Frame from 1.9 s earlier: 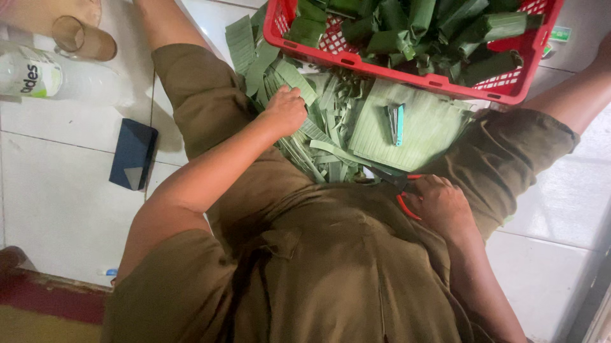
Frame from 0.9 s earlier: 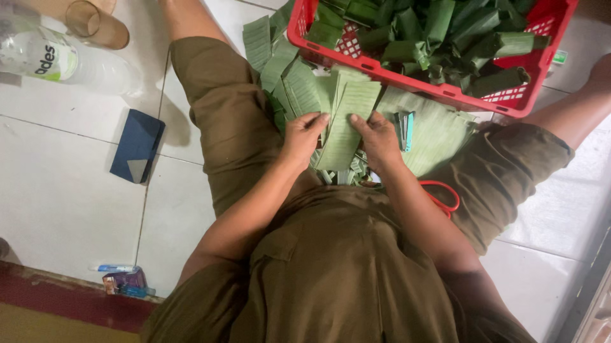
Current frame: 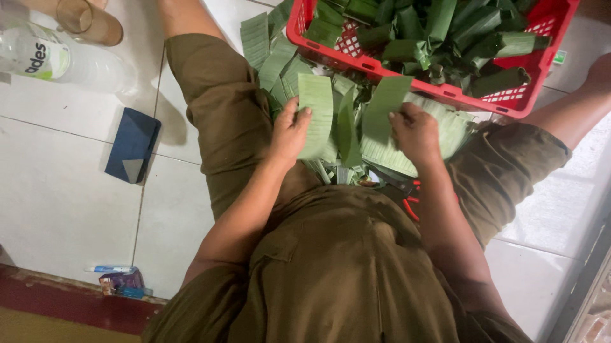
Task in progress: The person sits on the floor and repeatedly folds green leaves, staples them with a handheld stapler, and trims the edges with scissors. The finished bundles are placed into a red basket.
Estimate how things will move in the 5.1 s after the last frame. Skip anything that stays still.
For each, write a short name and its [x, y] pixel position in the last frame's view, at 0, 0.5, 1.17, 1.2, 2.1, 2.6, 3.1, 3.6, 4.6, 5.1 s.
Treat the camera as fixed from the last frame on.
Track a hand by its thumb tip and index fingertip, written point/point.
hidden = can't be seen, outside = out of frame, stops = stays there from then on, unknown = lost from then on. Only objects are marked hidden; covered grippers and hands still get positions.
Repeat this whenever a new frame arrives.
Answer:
pale green leaf strip: [316, 114] [353, 145] [350, 185] [350, 185] [344, 173] [344, 169] [351, 137] [337, 153] [371, 137] [378, 138]
green leaf strip: [384, 110] [361, 131] [357, 174] [357, 174] [349, 140] [349, 126] [354, 132] [339, 152] [371, 137] [378, 138]
small dark green leaf packet: [322, 32] [322, 32] [321, 84] [321, 84] [353, 143] [350, 141] [351, 154] hidden hidden hidden
wide banana leaf wrapper: [441, 129] [441, 129] [441, 129] [441, 129] [441, 129] [441, 129] [441, 129] [441, 129] [441, 129] [360, 130]
left hand: [308, 111]/[311, 100] [348, 138]/[355, 134] [345, 179]/[347, 173] [346, 180]/[352, 176] [323, 132]/[348, 136] [340, 130]/[347, 123] [339, 139]/[346, 137] [338, 156]/[344, 145] [350, 110]/[349, 103] [351, 122]/[354, 124]
right hand: [391, 114]/[393, 118] [371, 128]/[373, 129] [326, 89]/[332, 75] [325, 90]/[332, 77] [358, 164]/[361, 143] [371, 181]/[365, 166] [351, 166]/[360, 151] [348, 163]/[351, 147] [373, 143]/[388, 130] [386, 144]/[388, 135]

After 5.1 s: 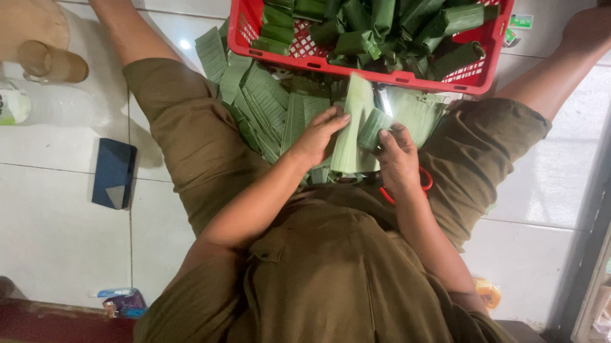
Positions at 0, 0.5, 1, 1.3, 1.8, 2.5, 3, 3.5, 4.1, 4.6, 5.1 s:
small turquoise stapler: [383, 100] [383, 100] [383, 100] [383, 100] [383, 100] [383, 100] [383, 100] [383, 100] [383, 100] [383, 100] [397, 85]
wide banana leaf wrapper: [354, 124] [351, 151] [339, 150] [326, 147] [339, 145] [340, 156] [338, 170] [337, 180] [338, 182] [341, 177] [325, 163]
left hand: [346, 117]/[349, 118] [351, 136]/[354, 118] [350, 142]/[352, 122] [349, 139]/[349, 122] [346, 137]/[347, 118] [354, 144]/[353, 117] [354, 132]/[351, 121] [348, 140]/[348, 135] [357, 151]/[348, 134] [354, 135]/[353, 135] [335, 121]/[348, 131]
right hand: [385, 133]/[386, 123] [358, 140]/[359, 125] [374, 135]/[375, 117] [350, 151]/[357, 124] [354, 143]/[362, 125] [364, 143]/[363, 133] [358, 126]/[359, 118] [365, 139]/[361, 133] [366, 145]/[364, 141] [365, 132]/[363, 128] [397, 92]/[411, 81]

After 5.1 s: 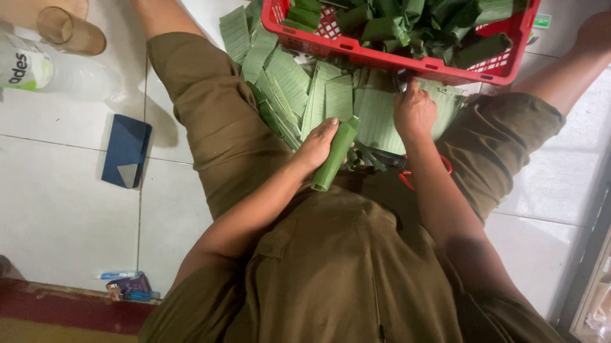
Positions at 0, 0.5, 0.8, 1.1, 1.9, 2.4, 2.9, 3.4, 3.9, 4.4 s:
small turquoise stapler: [404, 84] [383, 127] [363, 156] [360, 164] [356, 162] [396, 146] [390, 167] [383, 163] stops
wide banana leaf wrapper: [335, 154] [325, 157] [323, 166] [321, 170] [319, 174] [354, 122] [358, 167] [353, 177] stops
left hand: [336, 119]/[348, 130] [332, 122]/[337, 129] [343, 136]/[345, 138] [346, 144]/[341, 142] [342, 147]/[339, 148] [331, 117]/[350, 102] [361, 165]/[363, 137] [350, 156]/[354, 150] [353, 158]/[343, 146] [356, 155]/[350, 153]
right hand: [397, 95]/[411, 84] [379, 135]/[381, 120] [353, 159]/[358, 135] [343, 171]/[354, 141] [347, 165]/[353, 139] [380, 148]/[390, 122] [378, 149]/[378, 140] [367, 148]/[367, 143] [360, 160]/[363, 153] [365, 155]/[365, 152]

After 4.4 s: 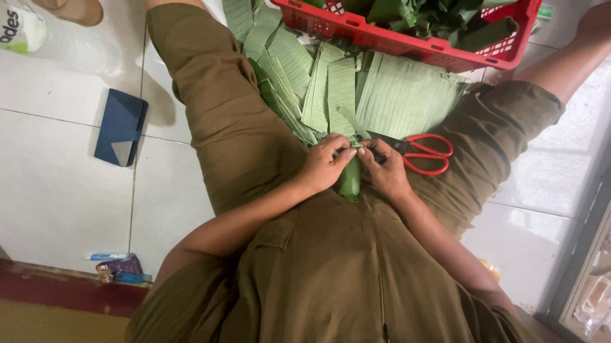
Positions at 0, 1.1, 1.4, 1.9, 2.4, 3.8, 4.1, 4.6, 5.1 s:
small turquoise stapler: [377, 157] [352, 164] [349, 162] [354, 153] [345, 150] [359, 140] [368, 138] [360, 133] [369, 134]
wide banana leaf wrapper: [350, 173] [333, 162] [332, 161] [323, 150] hidden hidden hidden hidden hidden
green leaf strip: [342, 92] [342, 92] [342, 92] [342, 92] [342, 92] [328, 87] [325, 98] [337, 125] [349, 127]
left hand: [353, 151]/[347, 148] [347, 149]/[341, 147] [346, 153]/[338, 151] [335, 126]/[335, 129] outside [329, 101]/[305, 66] [315, 72]/[308, 66] [286, 57]/[281, 51] [266, 55]/[245, 40]
right hand: [361, 150]/[361, 148] [340, 175]/[352, 147] [340, 172]/[355, 159] [343, 158]/[351, 142] [333, 155]/[342, 146] [349, 139]/[354, 127] [357, 136]/[362, 126] [345, 120]/[345, 126] [356, 130]/[354, 127]

